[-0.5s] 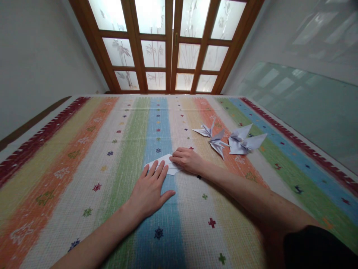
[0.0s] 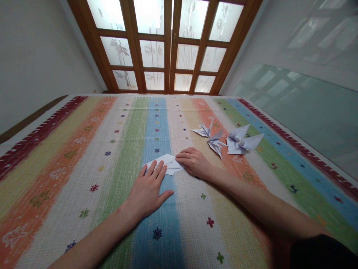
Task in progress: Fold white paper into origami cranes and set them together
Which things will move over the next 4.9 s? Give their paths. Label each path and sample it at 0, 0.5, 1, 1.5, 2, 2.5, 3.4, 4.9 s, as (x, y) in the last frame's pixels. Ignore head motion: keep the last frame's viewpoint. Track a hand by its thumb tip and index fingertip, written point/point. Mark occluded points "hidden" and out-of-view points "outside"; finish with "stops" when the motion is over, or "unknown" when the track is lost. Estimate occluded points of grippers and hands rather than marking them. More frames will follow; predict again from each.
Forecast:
left hand: (172, 190)/(167, 167) (172, 191)/(166, 166) (166, 188)/(163, 167) (163, 162)/(161, 158) (161, 161)/(162, 165) (164, 175)/(160, 176) (161, 171)/(157, 175) (155, 165)/(152, 170)
right hand: (180, 161)/(175, 160) (169, 188)/(165, 160) (180, 173)/(175, 163) (172, 168)/(168, 155) (171, 160)/(170, 163) (168, 181)/(174, 177) (169, 172)/(173, 174) (169, 168)/(171, 171)

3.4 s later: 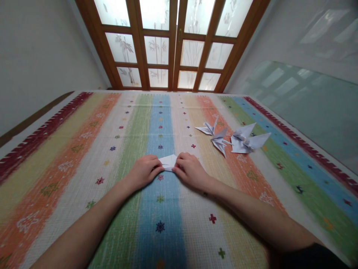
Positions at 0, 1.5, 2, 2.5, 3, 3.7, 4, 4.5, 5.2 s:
left hand: (164, 167)/(160, 171) (158, 161)/(154, 166) (156, 165)/(153, 167) (155, 166)/(151, 166) (152, 163)/(147, 166) (165, 192)/(165, 169) (166, 198)/(166, 168) (167, 195)/(169, 170) (172, 192)/(171, 170)
right hand: (172, 169)/(175, 171) (172, 165)/(173, 168) (168, 165)/(171, 168) (168, 166)/(171, 169) (168, 166)/(171, 168) (168, 166)/(171, 168) (170, 166)/(175, 169) (173, 166)/(177, 168) (172, 160)/(170, 155)

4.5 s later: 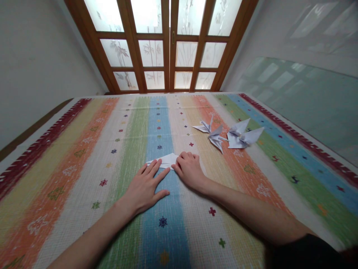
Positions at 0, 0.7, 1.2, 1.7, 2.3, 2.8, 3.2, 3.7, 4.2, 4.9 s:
partly folded white paper crane: (168, 161) (169, 161) (168, 164) (167, 164) (170, 164) (171, 167) (169, 170) stops
left hand: (169, 193)/(170, 168) (174, 189)/(171, 169) (176, 190)/(172, 169) (175, 190)/(171, 169) (172, 185)/(170, 168) (160, 171)/(162, 168) (160, 167)/(162, 169) (155, 168)/(157, 170) (152, 171)/(154, 170) (152, 171)/(157, 165)
right hand: (173, 164)/(177, 166) (172, 159)/(169, 154) (172, 160)/(173, 164) (171, 168)/(173, 171) (173, 157)/(171, 158) (178, 179)/(174, 184) (173, 162)/(169, 163) (173, 166)/(170, 169) (173, 169)/(172, 170) (172, 161)/(172, 163)

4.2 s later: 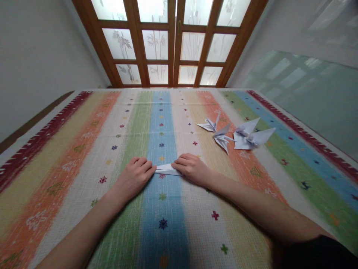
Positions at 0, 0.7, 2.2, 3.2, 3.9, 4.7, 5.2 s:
partly folded white paper crane: (167, 170) (169, 168) (170, 169) (179, 167) (177, 161) (173, 158) (172, 158)
left hand: (153, 170)/(155, 169) (153, 170)/(158, 163) (167, 194)/(168, 171) (177, 197)/(180, 170) (173, 169)/(177, 153) (175, 160)/(166, 151) (172, 158)/(167, 160)
right hand: (175, 168)/(173, 169) (174, 160)/(174, 162) (175, 169)/(175, 168) (191, 172)/(181, 167) (200, 170)/(197, 155) (177, 157)/(176, 159) (175, 163)/(174, 158)

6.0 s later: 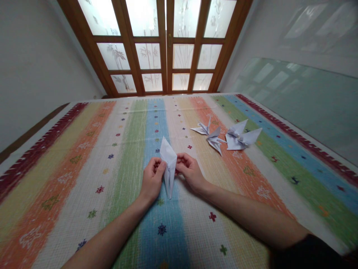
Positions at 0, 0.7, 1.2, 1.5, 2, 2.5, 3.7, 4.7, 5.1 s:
partly folded white paper crane: (169, 163) (170, 161) (169, 159) (168, 159) (170, 163) (167, 164) (161, 160) (170, 163) (170, 163)
left hand: (167, 162)/(164, 167) (170, 168)/(171, 169) (172, 169)/(168, 169) (171, 168)/(168, 171) (166, 167)/(166, 170) (169, 168)/(166, 169) (173, 167)/(167, 164) (171, 166)/(167, 164) (171, 165)/(164, 167)
right hand: (173, 166)/(173, 161) (172, 169)/(175, 165) (172, 173)/(173, 168) (172, 173)/(173, 168) (175, 169)/(176, 162) (169, 172)/(171, 167) (170, 170)/(169, 167) (172, 165)/(173, 161) (169, 167)/(172, 161)

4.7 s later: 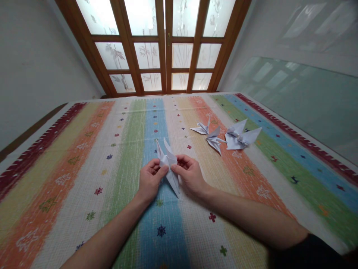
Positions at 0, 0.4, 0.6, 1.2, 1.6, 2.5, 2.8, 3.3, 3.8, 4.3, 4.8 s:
partly folded white paper crane: (169, 164) (169, 164) (170, 161) (179, 159) (175, 162) (173, 172) (173, 174) (172, 169) (171, 172) (172, 172) (171, 180)
left hand: (170, 167)/(166, 165) (170, 166)/(164, 167) (169, 167)/(160, 161) (170, 168)/(172, 169) (170, 166)/(167, 163) (174, 169)/(169, 174) (175, 171)/(169, 175) (171, 169)/(168, 173) (168, 167)/(165, 174) (169, 168)/(165, 173) (174, 173)/(172, 179)
right hand: (171, 166)/(172, 161) (168, 168)/(172, 161) (170, 168)/(171, 163) (169, 170)/(171, 164) (170, 166)/(171, 163) (170, 167)/(176, 162) (170, 167)/(178, 163) (177, 165)/(178, 144) (175, 167)/(175, 169) (176, 163)/(178, 166) (175, 171)/(173, 171)

